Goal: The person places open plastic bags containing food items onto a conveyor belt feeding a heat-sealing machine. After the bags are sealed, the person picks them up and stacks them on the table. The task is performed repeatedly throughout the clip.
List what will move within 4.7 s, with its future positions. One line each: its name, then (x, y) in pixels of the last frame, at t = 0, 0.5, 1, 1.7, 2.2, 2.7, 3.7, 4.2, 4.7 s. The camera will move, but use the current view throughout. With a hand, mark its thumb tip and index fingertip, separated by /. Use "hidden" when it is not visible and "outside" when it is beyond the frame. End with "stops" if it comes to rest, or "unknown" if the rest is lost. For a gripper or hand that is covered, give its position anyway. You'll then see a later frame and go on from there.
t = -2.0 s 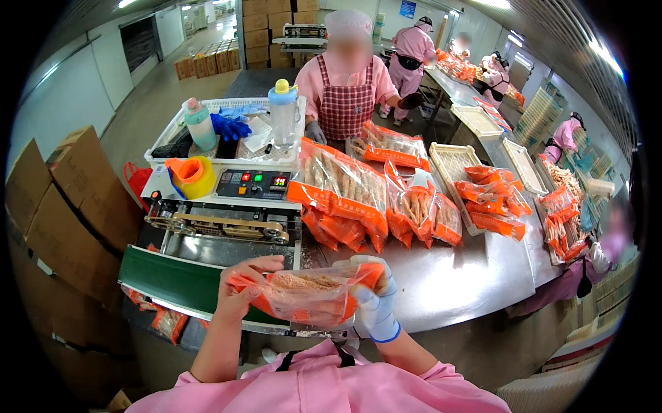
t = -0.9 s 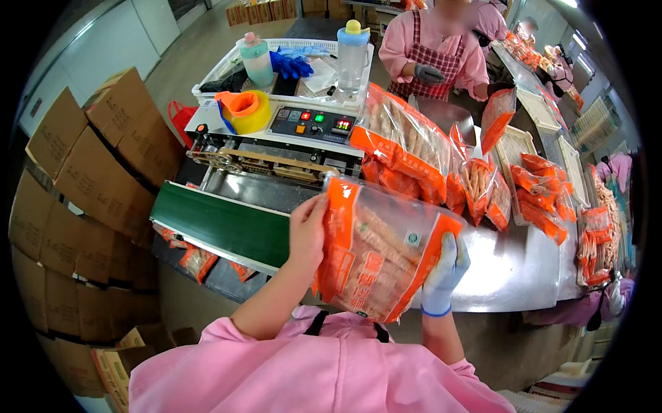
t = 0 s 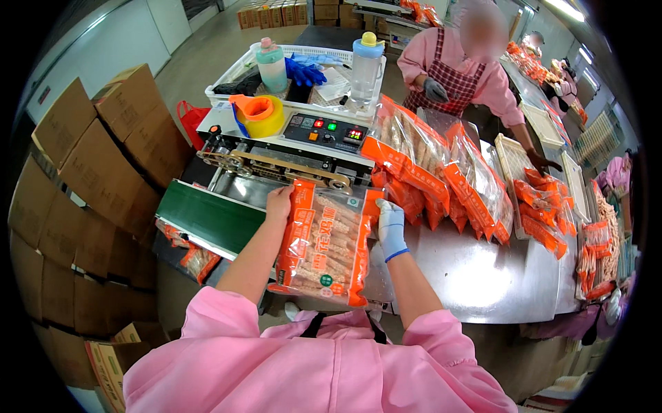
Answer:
orange and clear bag of food sticks: (326, 245) (274, 225) (274, 225) (274, 225) hidden hidden hidden hidden hidden
orange and clear bag of food sticks: (478, 186) (485, 184) (489, 193) (410, 271) (406, 273) (411, 268) (363, 254) (307, 237) (180, 189)
left hand: (293, 186)/(296, 187) (233, 229)/(229, 211) (346, 208)/(331, 170) (345, 264)/(353, 256) (334, 262)/(346, 251) (319, 245)/(334, 241) (327, 194)/(329, 197) (267, 182)/(269, 180) (214, 257)/(215, 242)
right hand: (380, 201)/(375, 203) (449, 172)/(458, 165) (562, 191)/(553, 180) (437, 298)/(440, 278) (448, 279)/(447, 265) (463, 290)/(464, 253) (414, 221)/(412, 222) (366, 202)/(364, 206) (497, 229)/(500, 228)

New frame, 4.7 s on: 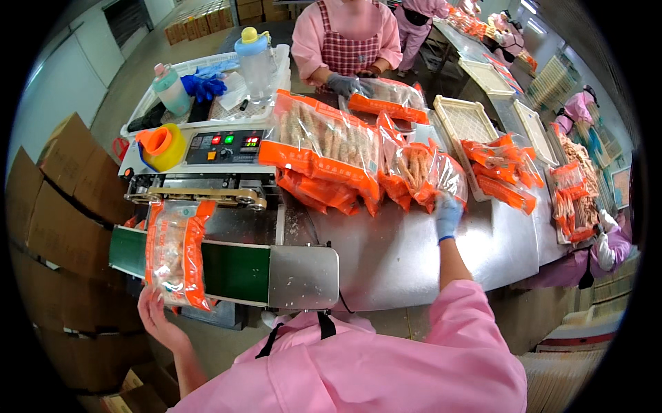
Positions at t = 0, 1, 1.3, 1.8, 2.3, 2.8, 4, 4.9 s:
orange and clear bag of food sticks: (450, 184) (202, 318) (252, 296) (265, 269) (212, 261) (163, 253) (163, 253) hidden
orange and clear bag of food sticks: (389, 100) (389, 100) (389, 100) (389, 100) (389, 100) (395, 135) (305, 273) (240, 261)
left hand: (149, 302)/(146, 287) (224, 271)/(240, 263) (261, 223)/(273, 221) (238, 210)/(244, 211) (179, 226)/(173, 216) (178, 284)/(177, 269) (245, 230)/(258, 226) (203, 207)/(211, 211)
right hand: (445, 195)/(448, 194) (385, 266)/(373, 258) (385, 231)/(378, 232) (334, 208)/(330, 209) (283, 200)/(283, 202) (385, 131)/(389, 129) (376, 239)/(375, 236) (292, 206)/(292, 207)

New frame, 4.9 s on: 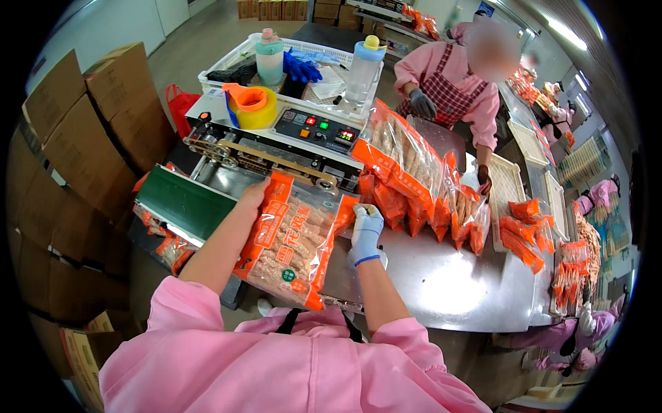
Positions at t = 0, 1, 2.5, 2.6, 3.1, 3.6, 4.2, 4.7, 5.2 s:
orange and clear bag of food sticks: (295, 240) (223, 196) hidden hidden hidden hidden hidden hidden hidden
orange and clear bag of food sticks: (473, 217) (509, 227) (353, 269) (341, 264) (292, 242) (199, 198) stops
orange and clear bag of food sticks: hidden (465, 216) (465, 216) (465, 216) (465, 216) (465, 216) (470, 237) (399, 259) (393, 266)
left hand: (269, 177)/(273, 184) (243, 238)/(242, 219) (323, 199)/(329, 207) (312, 193)/(316, 198) (263, 178)/(268, 183) (161, 259)/(152, 241) (339, 219)/(326, 182) (366, 244)/(368, 232) (360, 237)/(357, 224)
right hand: (357, 205)/(356, 206) (529, 231)/(525, 227) (409, 232)/(406, 234) (398, 225)/(396, 228) (352, 200)/(351, 206) (455, 233)/(467, 230) (526, 231)/(519, 222) (453, 261)/(447, 259) (449, 265)/(442, 264)

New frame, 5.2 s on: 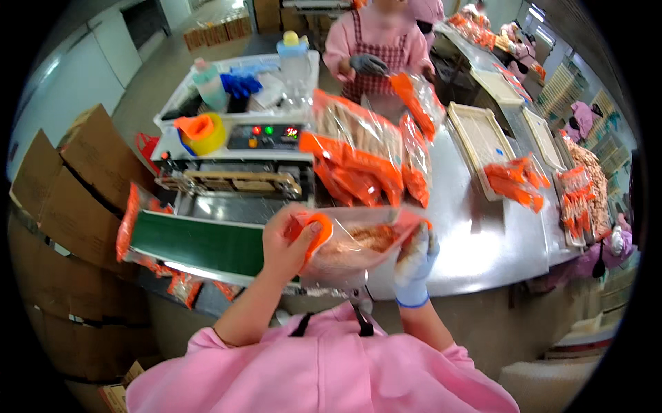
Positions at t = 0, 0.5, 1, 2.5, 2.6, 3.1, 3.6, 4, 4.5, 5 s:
orange and clear bag of food sticks: (357, 244) (308, 239) (303, 240) (335, 236) (336, 242) (315, 241) (275, 239) (136, 215) stops
orange and clear bag of food sticks: hidden hidden hidden hidden hidden hidden hidden (439, 171) (458, 152) (349, 230)
left hand: (314, 224)/(308, 212) (255, 211)/(268, 213) (317, 241)/(314, 227) (302, 198)/(309, 200) (307, 202)/(313, 205) (284, 197)/(287, 201) (239, 197)/(241, 200) (182, 242)/(177, 229) (204, 260)/(202, 249) (328, 215)/(313, 185)
right hand: (421, 228)/(414, 229) (409, 248)/(388, 238) (377, 237)/(363, 228) (416, 208)/(407, 211) (414, 210)/(406, 210) (378, 201)/(373, 203) (329, 195)/(324, 199) (386, 189)/(388, 183) (474, 161)/(470, 159) (443, 206)/(428, 198)

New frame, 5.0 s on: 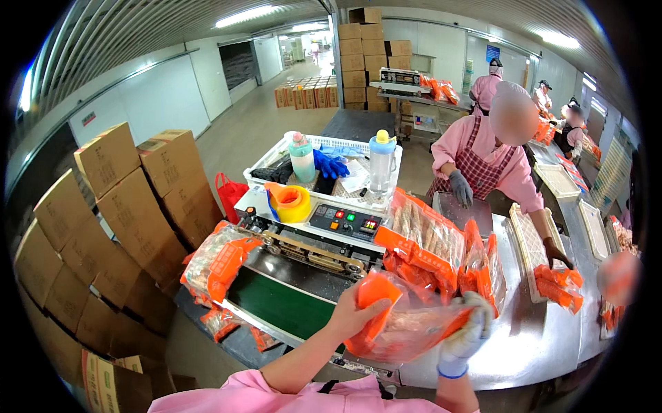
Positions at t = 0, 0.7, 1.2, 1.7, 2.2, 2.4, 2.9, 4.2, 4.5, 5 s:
orange and clear bag of food sticks: (403, 320) (380, 329) (382, 335) (340, 318) (306, 292) (306, 292) (306, 292) hidden hidden hidden
orange and clear bag of food sticks: hidden (489, 278) (489, 278) (489, 278) (489, 278) (492, 278) (453, 300) (355, 332) (376, 337) (376, 333)
left hand: (386, 304)/(379, 277) (331, 292)/(347, 281) (363, 280)/(366, 286) (317, 268)/(319, 272) (228, 295)/(216, 281) (232, 303)/(220, 287) (364, 294)/(350, 257) (288, 310)/(308, 297) (326, 290)/(339, 292) (357, 280)/(362, 285)
right hand: (483, 308)/(472, 301) (457, 336)/(459, 322) (447, 298)/(444, 296) (397, 281)/(395, 281) (472, 278)/(486, 272) (484, 271)/(488, 269) (515, 292)/(508, 285) (408, 346)/(410, 332) (448, 325)/(442, 321) (439, 302)/(432, 303)

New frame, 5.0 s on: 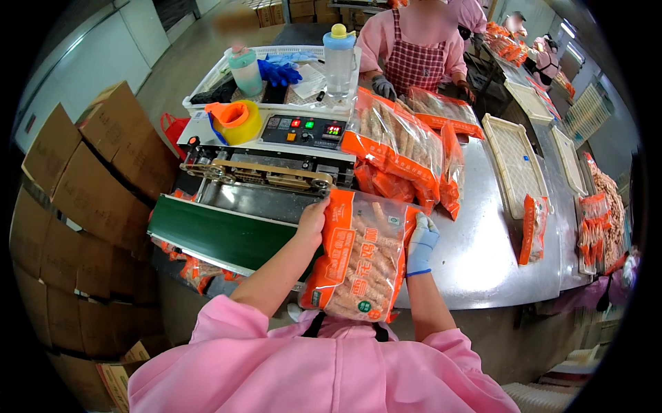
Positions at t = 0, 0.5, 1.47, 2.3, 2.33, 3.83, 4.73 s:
orange and clear bag of food sticks: (359, 256) (362, 277) (366, 300) (345, 278) (341, 280) (331, 248) (250, 224)
orange and clear bag of food sticks: (443, 112) (443, 112) (443, 112) (443, 112) (443, 112) (443, 112) (471, 182)
left hand: (328, 198)/(335, 202) (286, 267)/(303, 244) (307, 277)/(334, 248) (311, 258)/(329, 238) (308, 259)/(326, 237) (295, 193)/(298, 200) (228, 250)/(208, 224)
right hand: (424, 215)/(416, 217) (455, 319)/(463, 287) (358, 304)/(372, 274) (363, 303)/(347, 284) (372, 303)/(354, 286) (384, 197)/(383, 201) (468, 186)/(469, 185)

